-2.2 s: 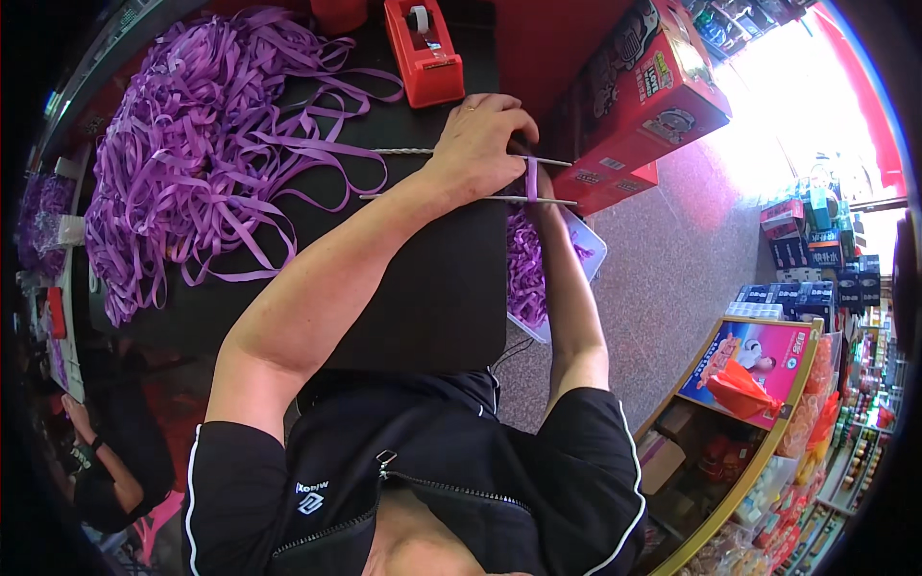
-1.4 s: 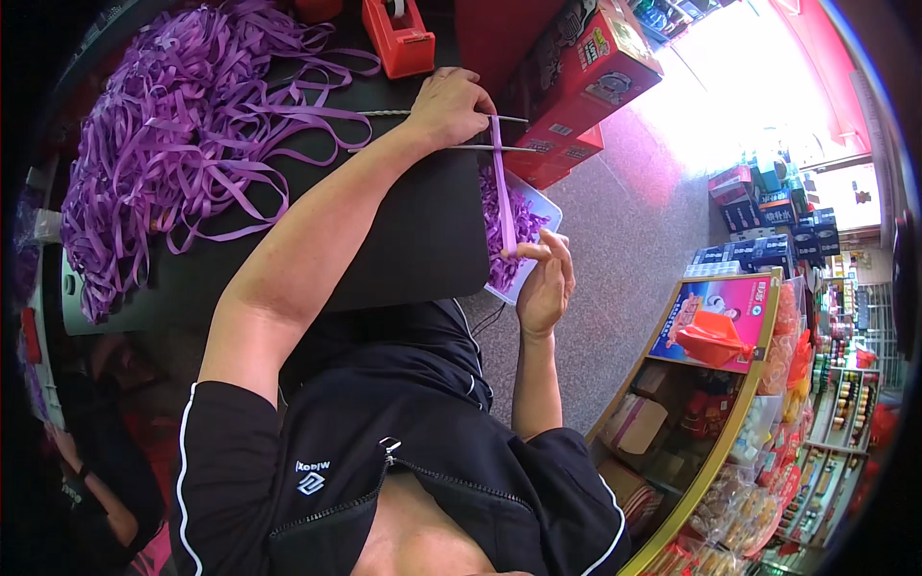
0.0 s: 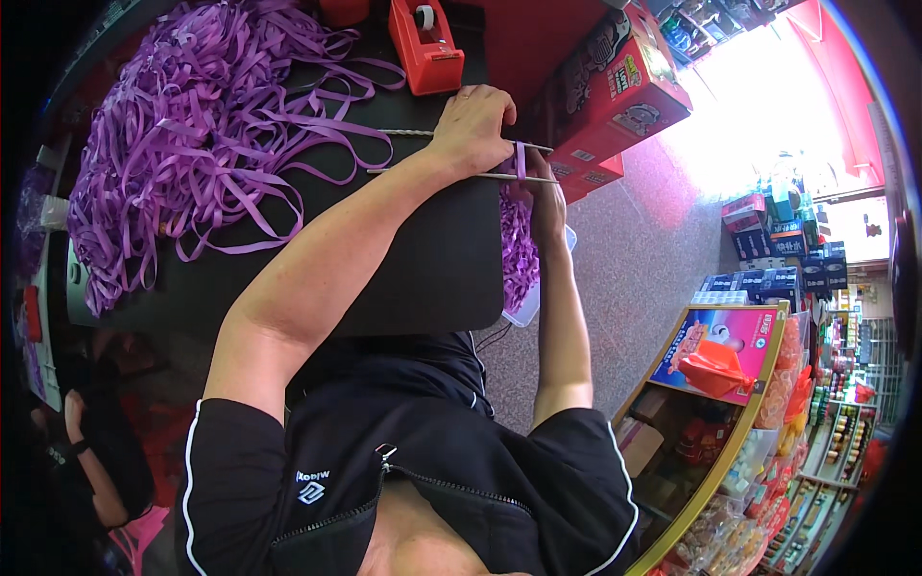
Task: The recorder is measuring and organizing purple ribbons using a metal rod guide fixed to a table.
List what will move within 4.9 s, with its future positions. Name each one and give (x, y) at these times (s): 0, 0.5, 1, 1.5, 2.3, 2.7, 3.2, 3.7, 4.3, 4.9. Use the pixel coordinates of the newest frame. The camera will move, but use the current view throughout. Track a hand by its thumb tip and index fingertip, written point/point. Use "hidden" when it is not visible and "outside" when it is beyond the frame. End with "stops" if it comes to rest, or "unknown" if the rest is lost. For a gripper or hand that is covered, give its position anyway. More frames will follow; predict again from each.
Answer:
purple ribbon loop: (520, 160) (516, 156) (519, 162) hidden hidden hidden hidden hidden (518, 169) (519, 185)
small piece of clear tape: hidden hidden hidden hidden (467, 51) (457, 50) (463, 49) (468, 47) (502, 87) (545, 140)
left hand: (503, 140)/(505, 116) (509, 119)/(507, 99) (543, 127)/(545, 163) (504, 112)/(518, 130) (518, 118)/(551, 131) (515, 119)/(556, 121) (509, 113)/(564, 125) (503, 107)/(554, 116) (485, 106)/(520, 114) (536, 155)/(542, 146)
right hand: (547, 163)/(536, 145) (556, 183)/(557, 159) (561, 155)/(543, 148) (555, 93)/(546, 80) (480, 21)/(491, 35) (469, 53)/(474, 66) (468, 56)/(470, 66) (473, 55)/(474, 65) (511, 83)/(508, 98) (568, 148)/(546, 147)

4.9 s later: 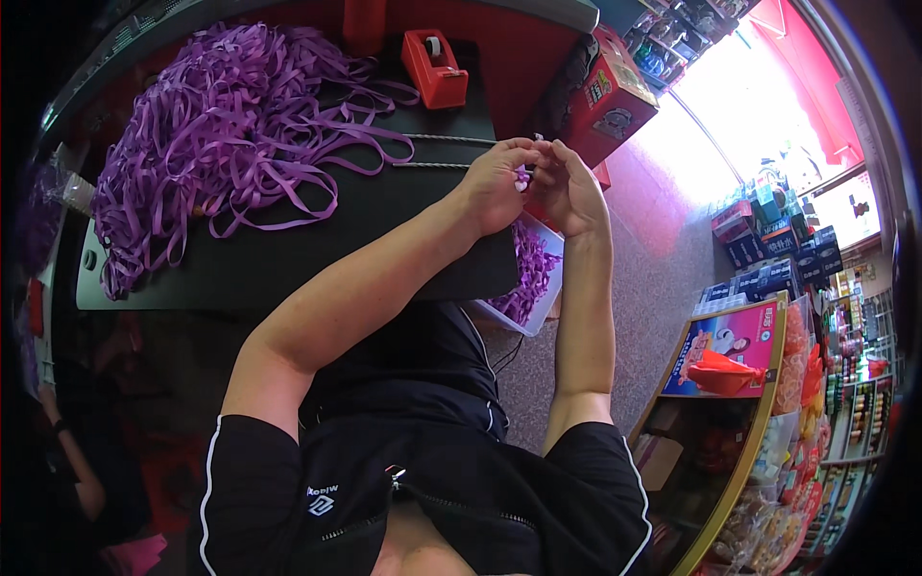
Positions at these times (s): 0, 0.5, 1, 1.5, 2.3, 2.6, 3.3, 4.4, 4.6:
left hand: (533, 148)/(537, 142) (533, 150)/(536, 150) (543, 153)/(543, 150) (531, 135)/(531, 144) (503, 119)/(528, 137) (502, 119)/(527, 137) (499, 120)/(524, 136) (496, 120)/(515, 140) unknown
right hand: (558, 143)/(540, 144) (545, 164)/(532, 165) (554, 139)/(542, 150) (553, 143)/(547, 149) (525, 152)/(524, 160) (523, 157)/(525, 163) (513, 161)/(524, 162) (516, 169)/(499, 163) (517, 172)/(503, 167)

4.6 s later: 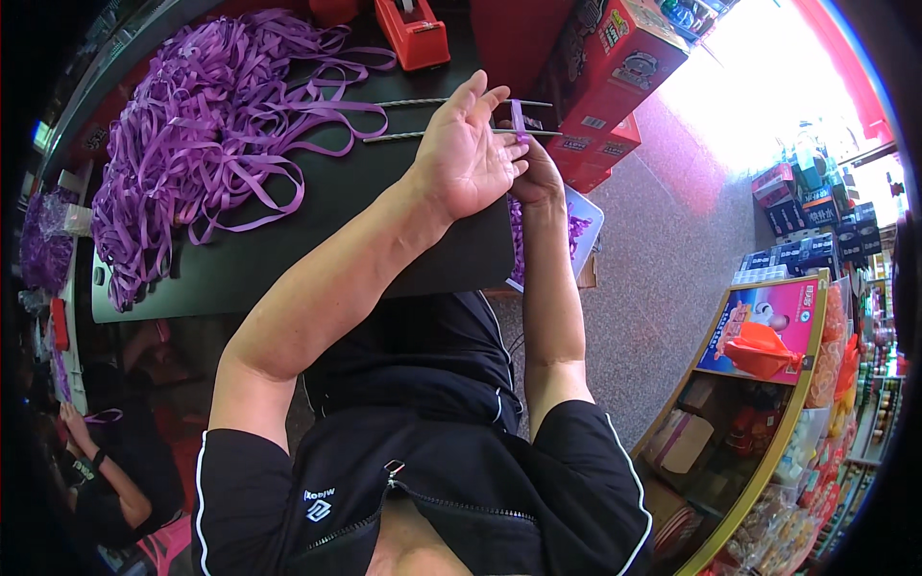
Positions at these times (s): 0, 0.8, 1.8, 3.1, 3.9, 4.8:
right hand: (524, 133)/(507, 127) (563, 113)/(536, 124) (554, 119)/(546, 123) (515, 114)/(542, 120) (536, 110)/(538, 117) (518, 114)/(514, 120)

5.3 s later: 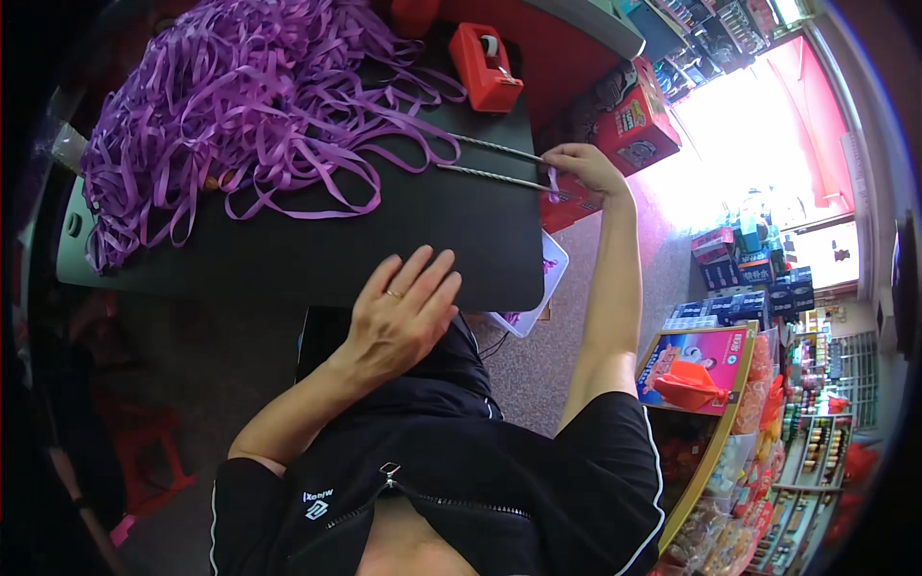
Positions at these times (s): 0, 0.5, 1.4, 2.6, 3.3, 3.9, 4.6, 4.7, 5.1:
purple ribbon loop: (553, 183) (566, 187) (556, 186) (558, 189) (573, 192) hidden hidden hidden hidden
left hand: (448, 305)/(458, 276) (458, 312)/(465, 280) (447, 309)/(459, 278) (411, 278)/(419, 253) (412, 277)/(420, 252) (416, 274)/(426, 247) outside/(426, 544) outside/(421, 573) (345, 283)/(342, 275)
right hand: (550, 154)/(544, 159) (575, 161)/(567, 165) (558, 192)/(558, 202) (576, 172)/(563, 181) (579, 192)/(573, 197) (553, 257)/(554, 259) (436, 116)/(425, 103) (410, 106)/(399, 94) (372, 69)/(378, 63)

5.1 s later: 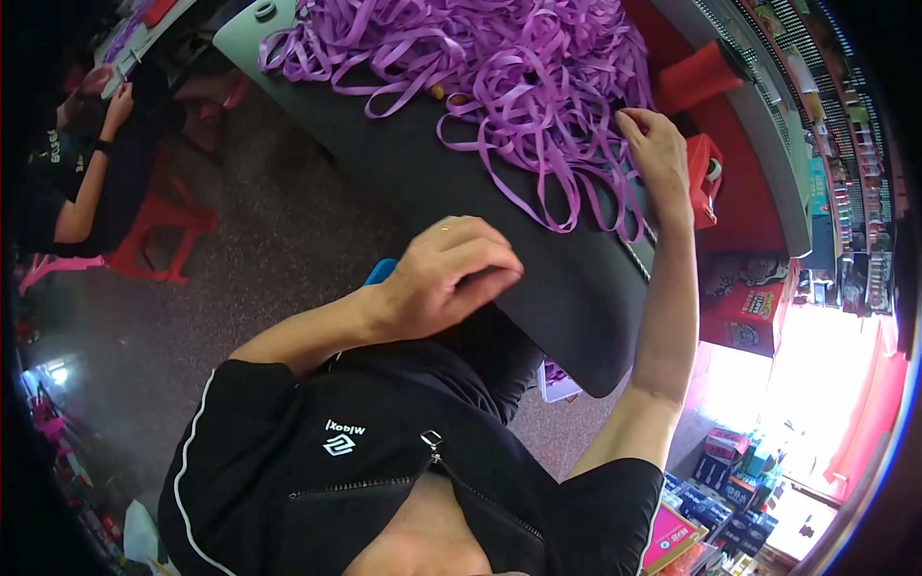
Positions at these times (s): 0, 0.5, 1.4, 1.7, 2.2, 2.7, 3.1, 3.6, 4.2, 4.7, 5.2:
purple ribbon loop: hidden (549, 127) (794, 292) (738, 414) (657, 451) (587, 362) (579, 372) (578, 404) (572, 409) (580, 414) (701, 354)
left hand: (501, 274)/(510, 268) (430, 271)/(439, 237) (422, 252)/(443, 226) (432, 279)/(451, 264) (603, 458)/(620, 445) (604, 359)/(650, 337) (593, 368)/(627, 338) (593, 403)/(617, 369) (584, 412)/(609, 376) (621, 398)/(621, 399) (717, 342)/(719, 329)
right hand: (623, 117)/(627, 115) (543, 134)/(537, 116) unknown

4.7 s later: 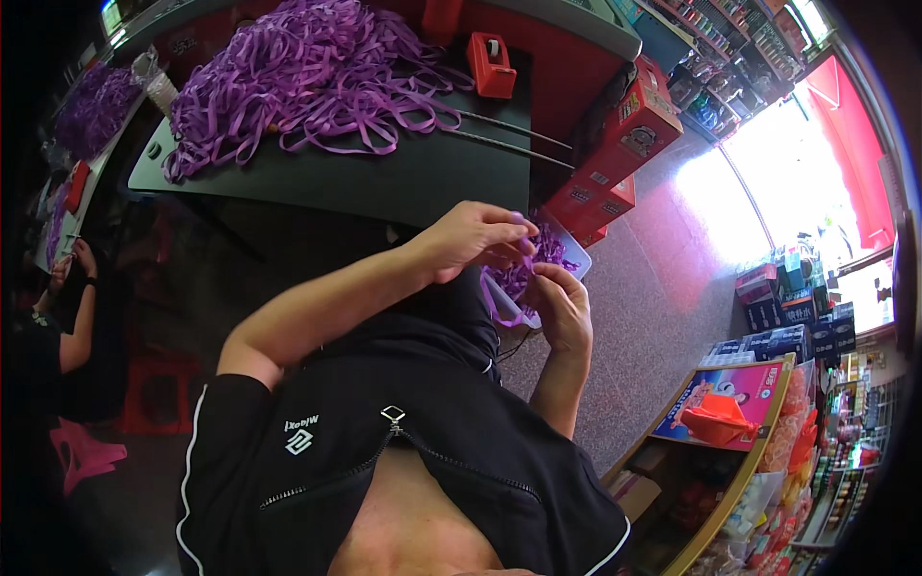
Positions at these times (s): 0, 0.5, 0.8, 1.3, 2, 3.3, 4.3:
purple ribbon loop: (516, 274) (611, 178) (564, 147) (549, 154) hidden (525, 184) (519, 185)
left hand: (523, 225)/(534, 233) (615, 158)/(611, 149) (563, 125)/(561, 118) (554, 139)/(551, 137) (549, 144)/(545, 143) stops
right hand: (542, 277)/(533, 267) (606, 206)/(605, 200) (566, 167)/(565, 162) (548, 165)/(547, 160) (548, 154)/(546, 145) (505, 223)/(505, 223) (495, 222)/(498, 222)

